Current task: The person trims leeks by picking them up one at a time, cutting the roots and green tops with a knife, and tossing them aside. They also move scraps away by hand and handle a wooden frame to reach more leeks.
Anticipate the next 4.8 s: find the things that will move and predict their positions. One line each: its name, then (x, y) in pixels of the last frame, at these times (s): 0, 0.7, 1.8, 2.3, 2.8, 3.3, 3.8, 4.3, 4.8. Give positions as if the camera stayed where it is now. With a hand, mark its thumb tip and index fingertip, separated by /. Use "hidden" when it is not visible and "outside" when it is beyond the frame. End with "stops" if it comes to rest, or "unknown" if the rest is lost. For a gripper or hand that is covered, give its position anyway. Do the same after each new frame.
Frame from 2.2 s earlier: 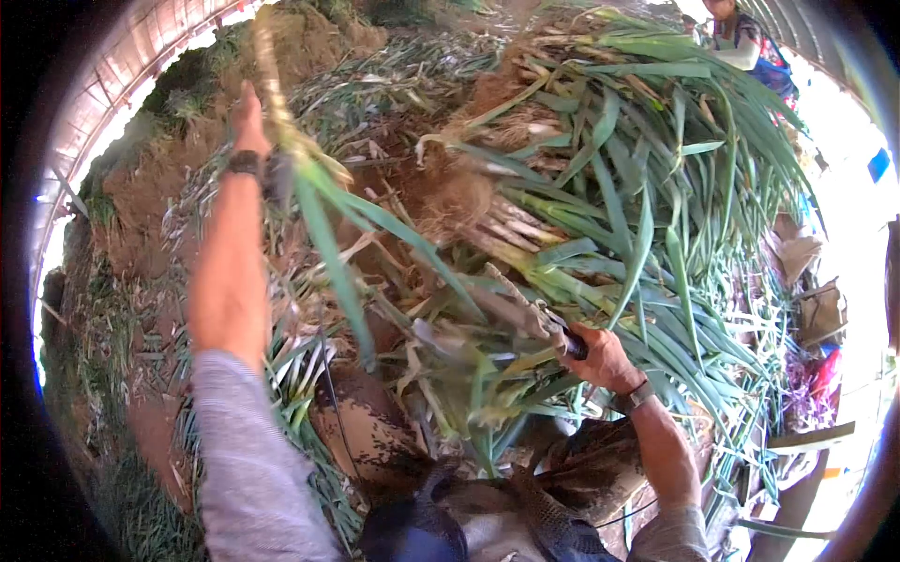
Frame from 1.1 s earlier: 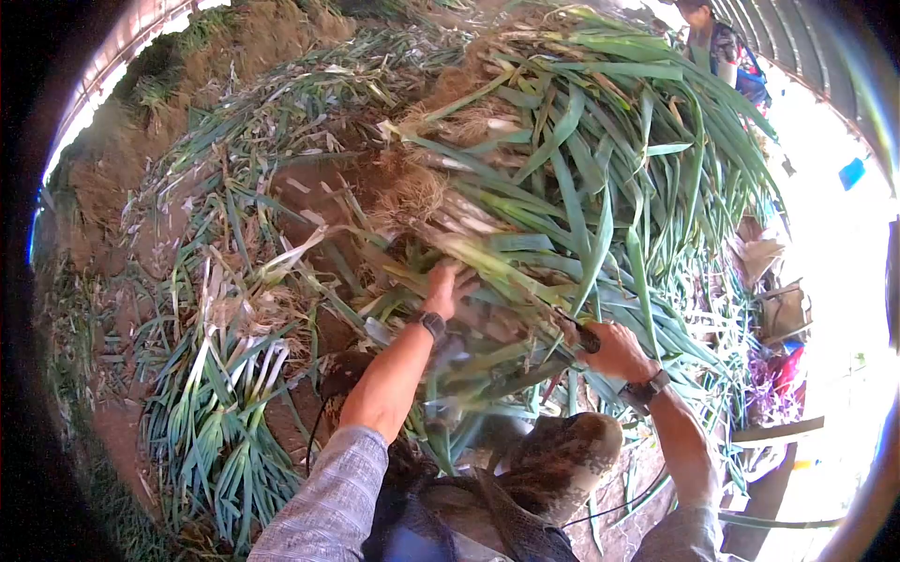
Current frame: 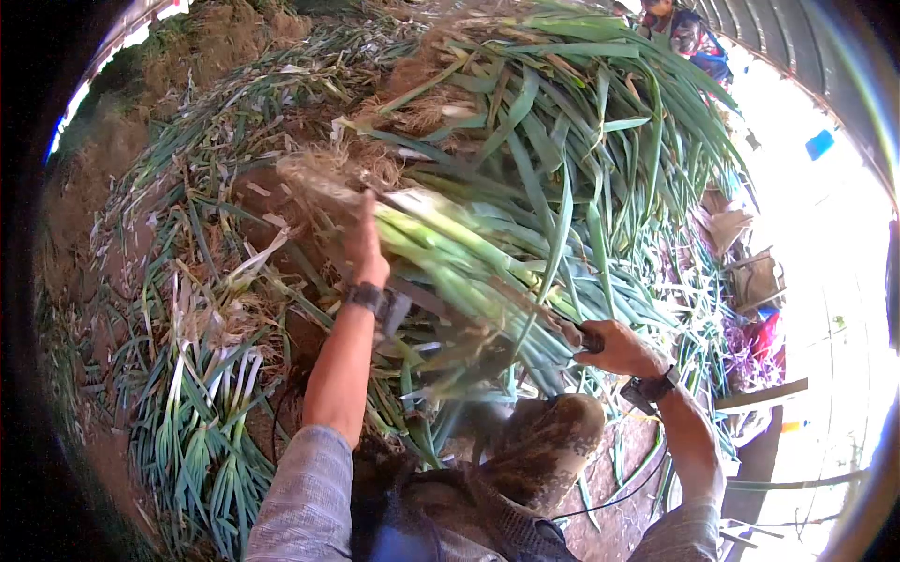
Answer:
black-handled knife: (568, 332) (501, 321) (467, 317) (479, 338) (449, 307) (430, 275) (429, 289) (457, 301) (478, 333)
thick leek with roots: (422, 246) (430, 279) (413, 298) (415, 292) (407, 281) (394, 277) (393, 282) (399, 291) (397, 313)
left hand: (375, 202)/(374, 216) (406, 267)/(406, 267) (389, 262)/(388, 262) (381, 257)/(391, 260) (388, 259)/(393, 264) (381, 262)/(390, 265) (374, 261)/(390, 269) (367, 265)/(345, 249) (360, 272)/(359, 276)
right hand: (579, 355)/(583, 336) (514, 332)/(516, 312) (476, 330)/(478, 307) (495, 353)/(495, 331) (461, 317)/(463, 298) (436, 295)/(439, 273) (428, 301)/(437, 282) (460, 320)/(461, 292) (494, 352)/(490, 329)

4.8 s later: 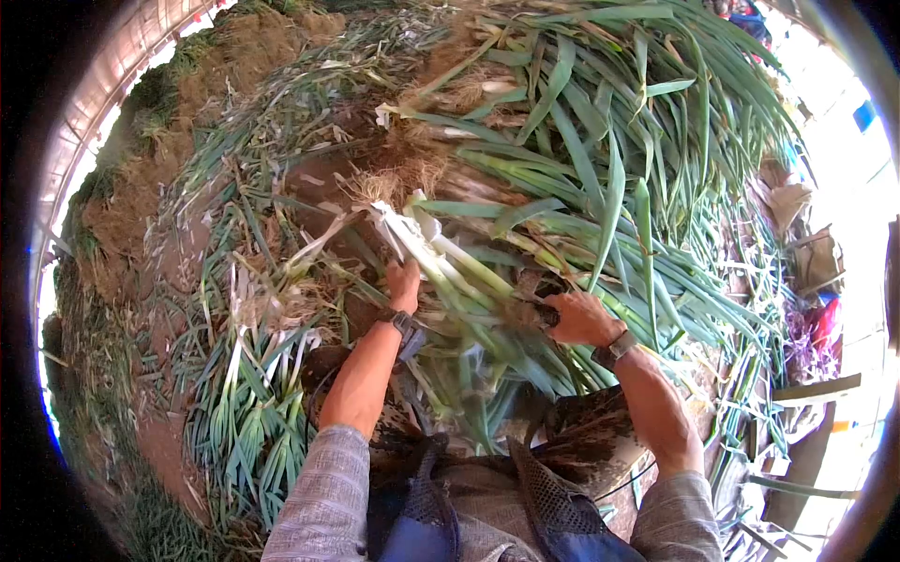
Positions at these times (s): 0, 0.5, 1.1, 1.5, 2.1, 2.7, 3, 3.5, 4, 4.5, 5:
black-handled knife: (532, 311) (513, 304) (485, 285) (484, 282) (487, 280) (506, 293) (518, 329) (509, 300) (485, 287) (476, 298) (466, 287)
thick leek with roots: (450, 291) (448, 282) (432, 273) (432, 277) (439, 279) (437, 282) (424, 279) (377, 247) (315, 200) (346, 186) (348, 188)
left hand: (413, 252)/(413, 257) (410, 250)/(419, 261) (368, 195)/(377, 196) (368, 187)/(376, 189) (395, 196)/(392, 193) (415, 228)/(414, 230) (407, 240)/(407, 243) (348, 204)/(373, 214) (274, 143)/(309, 151) (309, 143)/(343, 141) (317, 144)/(341, 153)
right hand: (547, 331)/(544, 307) (526, 311)/(517, 291) (493, 299)/(494, 275) (490, 292)/(494, 269) (490, 291)/(493, 268) (514, 308)/(509, 280) (541, 338)/(532, 316) (534, 321)/(533, 295) (519, 313)/(519, 284) (503, 320)/(502, 286) (490, 306)/(498, 278)

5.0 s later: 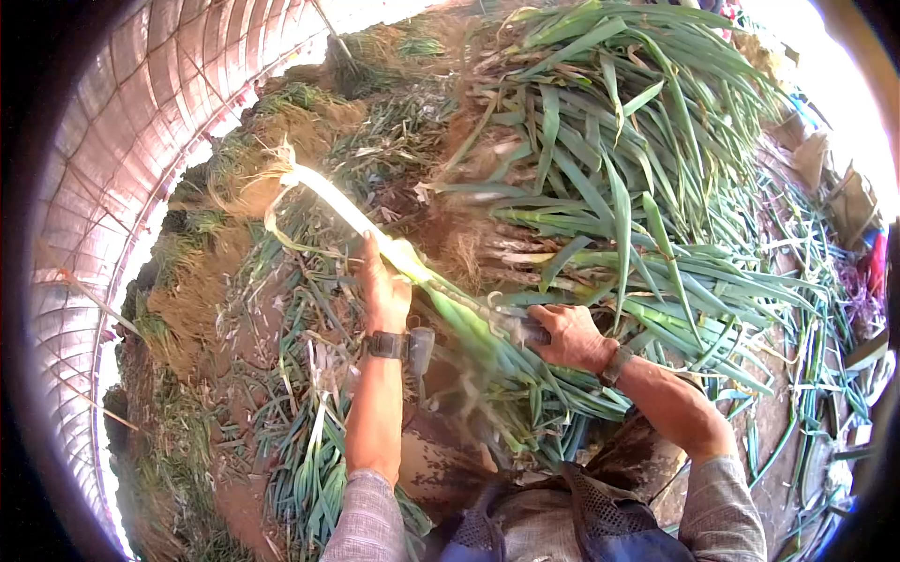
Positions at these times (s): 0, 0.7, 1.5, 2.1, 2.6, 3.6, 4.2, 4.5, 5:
black-handled knife: (509, 325) (490, 309) (524, 310) (585, 320) (580, 349) (555, 362) (515, 361) (496, 367) (497, 362)
thick leek with roots: (402, 261) (420, 279) (338, 280) (342, 371) (348, 417) stops
long slender leek: hidden hidden hidden (528, 371) (528, 371) (515, 369) (487, 381) (485, 376) (460, 370)
left hand: (366, 230)/(387, 234) (372, 246)/(413, 249) (295, 218)/(318, 229) (319, 308)/(348, 316) (367, 487)/(362, 487) (502, 360)/(506, 365) (473, 361)/(484, 359) (471, 358)/(480, 354) (446, 350)/(456, 356)
right hand: (532, 337)/(534, 312) (516, 325)/(514, 297) (551, 327)/(554, 307) (598, 339)/(606, 323) (594, 361)/(593, 343) (558, 367)/(559, 348) (525, 366)/(525, 350) (513, 370)/(511, 353) (512, 363)/(510, 348)

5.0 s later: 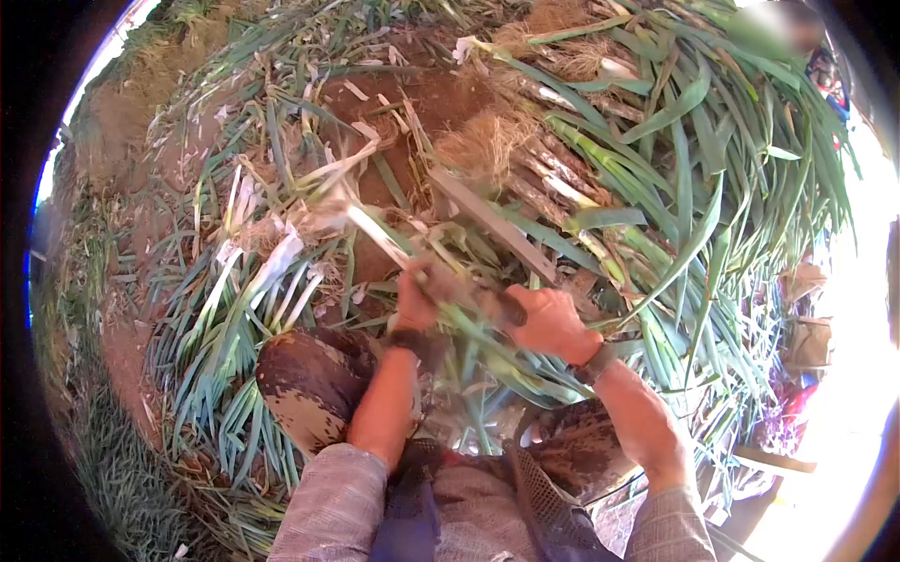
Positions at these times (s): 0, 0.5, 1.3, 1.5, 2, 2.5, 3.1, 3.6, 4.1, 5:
black-handled knife: (489, 305) (537, 334) (527, 326) (522, 328) (529, 323) (534, 311) (530, 304) (526, 311) (523, 302) (535, 306)
long slender leek: (433, 292) (414, 268) (426, 252) (427, 252) (439, 256) (453, 261) (462, 258) (466, 263) (460, 254) (463, 263)
left hand: (422, 255)/(431, 268) (412, 238)/(430, 244) (404, 231)/(439, 234) (406, 232)/(433, 228) (419, 237)/(439, 234) (427, 240)/(449, 244) (444, 239)/(467, 244) (458, 253)/(462, 251) (435, 227)/(447, 222) (420, 210)/(432, 216)
right hand: (509, 317)/(511, 295) (546, 351)/(544, 322) (539, 336)/(546, 318) (536, 337)/(543, 318) (544, 335)/(546, 317) (540, 325)/(548, 302) (538, 318)/(544, 300) (532, 331)/(538, 305) (531, 321)/(539, 297) (544, 326)/(550, 295)

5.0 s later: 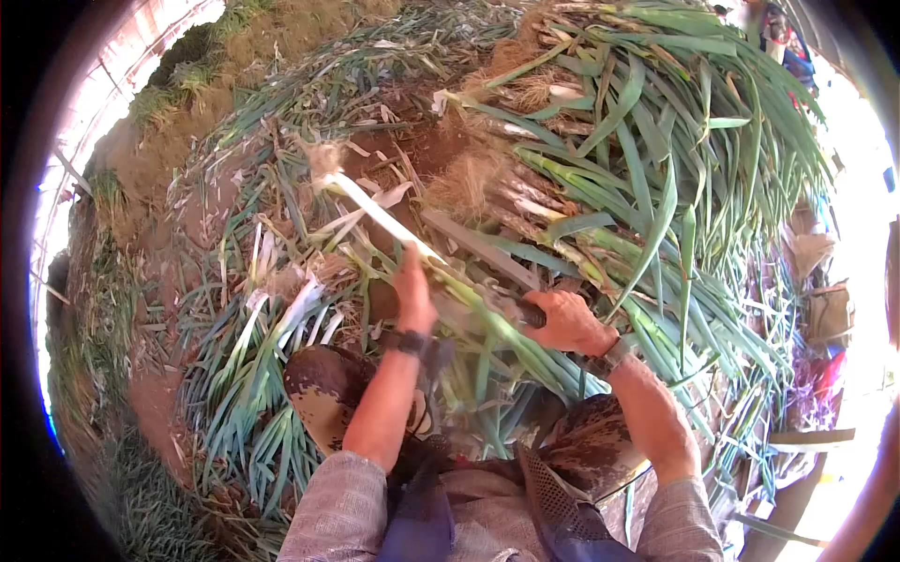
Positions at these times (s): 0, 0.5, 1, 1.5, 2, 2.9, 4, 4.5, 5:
black-handled knife: (513, 308) (530, 313) (511, 321) (499, 325) (497, 320) (505, 287) (541, 260) (556, 287) (546, 293)
long slender leek: (447, 278) (380, 262) (317, 238) (316, 235) (342, 235) (402, 206) (468, 213) (493, 233) (471, 234)
leek leaf scrap: hidden hidden hidden hidden hidden hidden (502, 242) (331, 118) hidden
left hand: (410, 241)/(422, 246) (322, 211)/(349, 225) (238, 160)/(274, 184) (230, 168)/(268, 187) (278, 183)/(314, 193) (389, 160)/(448, 172) (507, 243)/(510, 249) (334, 168)/(312, 166) (464, 204)/(488, 210)
right hand: (523, 323)/(526, 298) (548, 341)/(545, 310) (542, 339)/(542, 311) (534, 344)/(531, 313) (532, 336)/(530, 307) (516, 317)/(518, 277) (537, 298)/(531, 272) (556, 316)/(565, 298) (555, 317)/(568, 295)

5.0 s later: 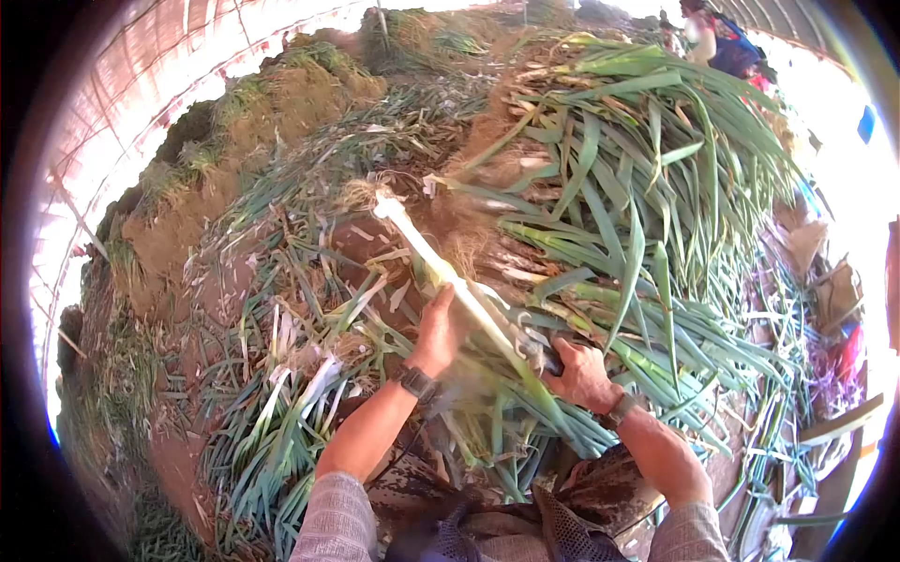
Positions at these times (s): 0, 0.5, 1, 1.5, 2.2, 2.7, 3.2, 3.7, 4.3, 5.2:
black-handled knife: (532, 347) (530, 349) (530, 324) (531, 318) (534, 374) (544, 375) (565, 407) (565, 407) (528, 371) (505, 376)
long slender leek: (471, 305) (464, 284) (477, 291) (480, 314) (215, 233) (304, 402) stops
small leek with loose skin: hidden hidden hidden hidden hidden hidden (494, 380) (488, 385) (478, 369) (455, 368)
left hand: (450, 281)/(472, 284) (445, 266)/(458, 259) (479, 290)/(485, 289) (471, 304)/(484, 308) (210, 248)/(216, 250) (532, 357)/(535, 370) (479, 376)/(490, 384) (477, 363)/(480, 368) (483, 361)/(484, 363) (490, 371)/(488, 378)
right hand: (542, 367)/(552, 346) (539, 366)/(547, 346) (535, 344)/(545, 320) (539, 336)/(549, 320) (550, 384)/(553, 372) (554, 394)/(559, 368) (585, 416)/(589, 409) (577, 415)/(583, 408) (540, 382)/(536, 359) (527, 390)/(516, 366)

